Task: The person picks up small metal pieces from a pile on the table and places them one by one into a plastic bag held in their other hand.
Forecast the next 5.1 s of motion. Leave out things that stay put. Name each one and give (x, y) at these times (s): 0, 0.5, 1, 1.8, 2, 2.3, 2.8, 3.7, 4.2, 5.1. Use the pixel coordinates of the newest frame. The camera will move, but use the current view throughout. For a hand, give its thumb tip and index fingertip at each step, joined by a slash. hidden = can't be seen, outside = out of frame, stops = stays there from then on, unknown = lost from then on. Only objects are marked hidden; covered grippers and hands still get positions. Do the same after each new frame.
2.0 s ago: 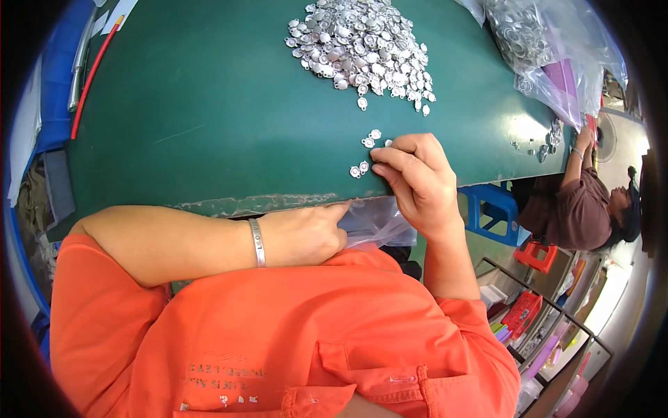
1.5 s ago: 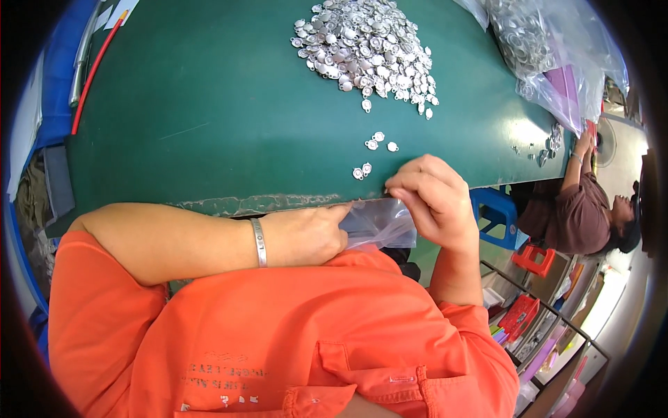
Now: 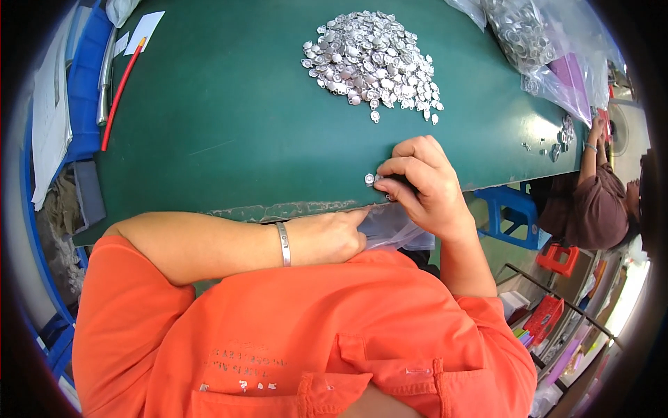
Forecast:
small oval metal piece: hidden hidden hidden (410, 149) (410, 149) (399, 198) hidden hidden hidden hidden
right hand: (387, 178)/(389, 167) (386, 212)/(381, 204) (379, 153)/(351, 135) (405, 171)/(406, 161) (416, 168)/(416, 158) (407, 197)/(410, 189) (389, 160)/(391, 144) (389, 171)/(392, 161) (402, 179)/(405, 174) (387, 176)/(386, 169)

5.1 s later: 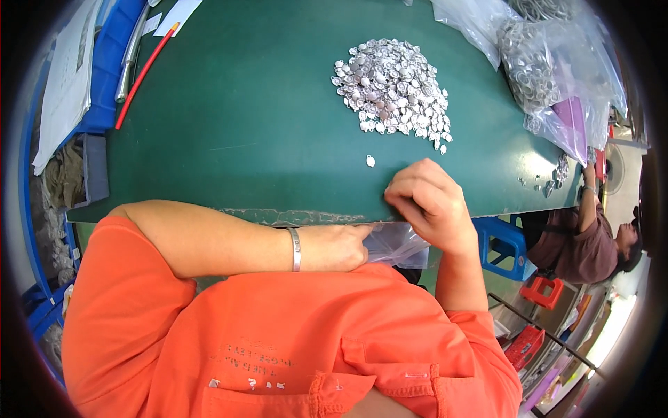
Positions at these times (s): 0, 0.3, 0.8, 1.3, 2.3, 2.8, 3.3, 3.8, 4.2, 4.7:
small oval metal piece: hidden hidden hidden hidden (403, 198) (404, 198) (416, 179) hidden hidden hidden
right hand: (394, 196)/(395, 190) (384, 176)/(382, 166) (380, 155)/(365, 139) (428, 195)/(430, 187) (434, 195)/(438, 192) (407, 205)/(413, 194) (418, 180)/(425, 176) (321, 1)/outside (361, 192)/(348, 183) (453, 180)/(452, 166)

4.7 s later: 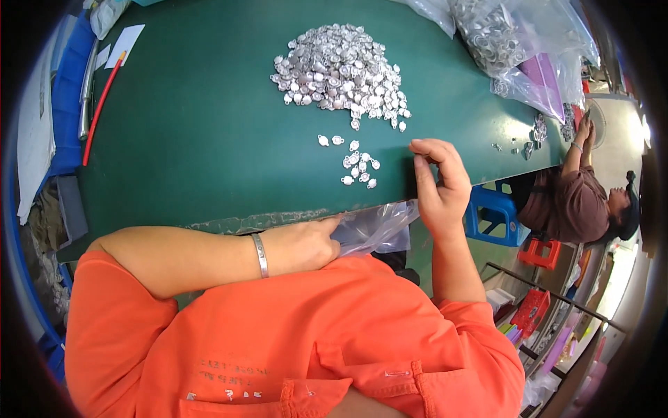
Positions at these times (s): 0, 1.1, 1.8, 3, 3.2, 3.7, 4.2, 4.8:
small oval metal piece: (372, 184) (384, 175) (386, 178) (369, 189) (351, 227) hidden hidden hidden
right hand: (419, 158)/(415, 144) (383, 184)/(395, 175) (391, 182)/(399, 176) (373, 188)/(380, 177) (370, 212)/(378, 204) (364, 171)/(366, 159) (377, 169)/(378, 165) (370, 204)/(366, 198)

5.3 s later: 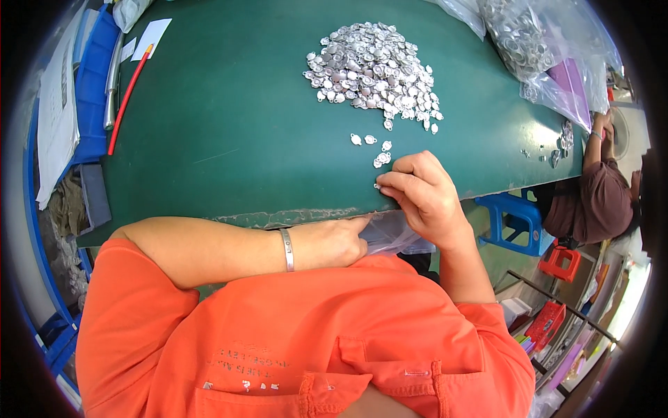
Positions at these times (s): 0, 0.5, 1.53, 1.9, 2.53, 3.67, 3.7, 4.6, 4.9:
small oval metal piece: hidden hidden hidden hidden hidden hidden hidden (394, 176) (389, 204)
left hand: (351, 259)/(347, 247) (347, 261)/(345, 247) (349, 258)/(342, 247) (346, 258)/(339, 248) (353, 258)/(348, 249) (355, 257)/(347, 248) (353, 258)/(345, 248) (353, 254)/(346, 247) (357, 248)/(357, 237)
right hand: (387, 191)/(386, 182) (410, 168)/(408, 162) (395, 155)/(397, 144) (380, 143)/(377, 132) (379, 172)/(369, 159) (427, 154)/(417, 138) (438, 150)/(431, 135) (405, 173)/(406, 162) (387, 180)/(387, 170)

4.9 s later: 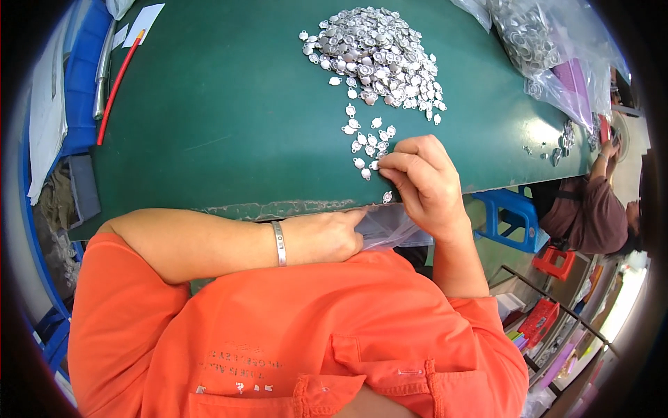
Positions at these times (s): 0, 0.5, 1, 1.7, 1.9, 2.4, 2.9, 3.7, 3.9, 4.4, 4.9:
left hand: (353, 241)/(353, 228) (344, 251)/(339, 239) (346, 250)/(342, 239) (347, 250)/(342, 240) (352, 245)/(346, 237) (350, 240)/(348, 229) (346, 251)/(340, 238) stops
right hand: (385, 170)/(387, 160) (393, 174)/(400, 161) (407, 176)/(407, 167) (376, 197)/(379, 182) (380, 187)/(382, 183) (390, 183)/(383, 173) (394, 171)/(398, 167) (397, 180)/(400, 173) (391, 162)/(392, 155) (396, 201)/(396, 195) (397, 142)/(402, 139)

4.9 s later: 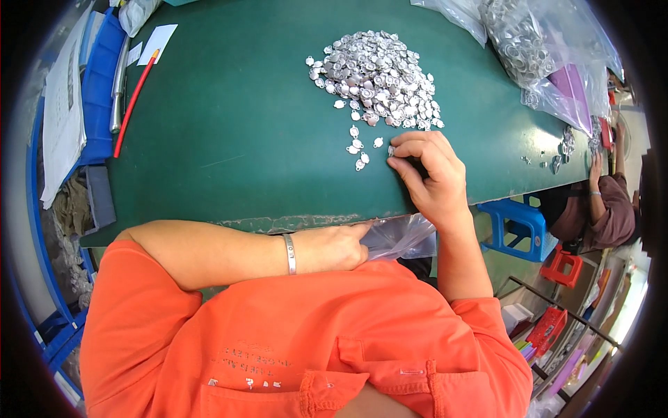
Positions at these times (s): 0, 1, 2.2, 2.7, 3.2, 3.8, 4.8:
left hand: (352, 264)/(344, 253) (351, 267)/(344, 257) (357, 265)/(347, 257) (357, 264)/(353, 253) (353, 265)/(349, 253) (351, 264)/(346, 254) (339, 251)/(337, 239)
right hand: (398, 160)/(402, 156) (387, 170)/(388, 163) (398, 167)/(388, 157) (406, 204)/(385, 192) (406, 162)/(384, 144) (410, 222)/(410, 217) (409, 168)/(410, 161)

